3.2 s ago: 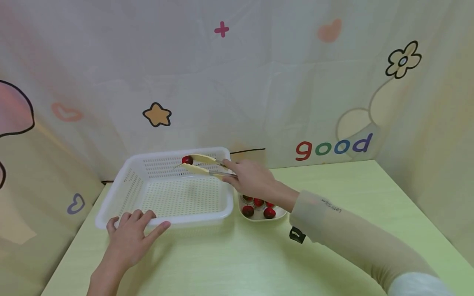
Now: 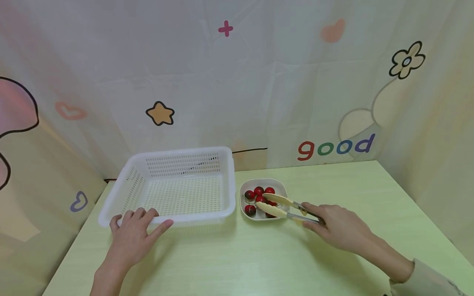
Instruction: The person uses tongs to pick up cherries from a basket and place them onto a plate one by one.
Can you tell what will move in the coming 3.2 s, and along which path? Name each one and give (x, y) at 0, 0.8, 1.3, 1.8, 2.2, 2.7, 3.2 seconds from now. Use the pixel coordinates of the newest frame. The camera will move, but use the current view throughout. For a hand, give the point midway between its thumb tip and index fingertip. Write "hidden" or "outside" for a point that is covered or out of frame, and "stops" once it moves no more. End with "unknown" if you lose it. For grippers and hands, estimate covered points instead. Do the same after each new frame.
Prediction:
yellow-tipped metal tongs: (291, 210) (291, 212) (294, 204) (307, 190) (315, 190) (317, 194) (319, 196)
red cherry: (260, 201) (261, 211) stops
right hand: (299, 211) (300, 212) (302, 205) (314, 196) (322, 196) (324, 200) (327, 204)

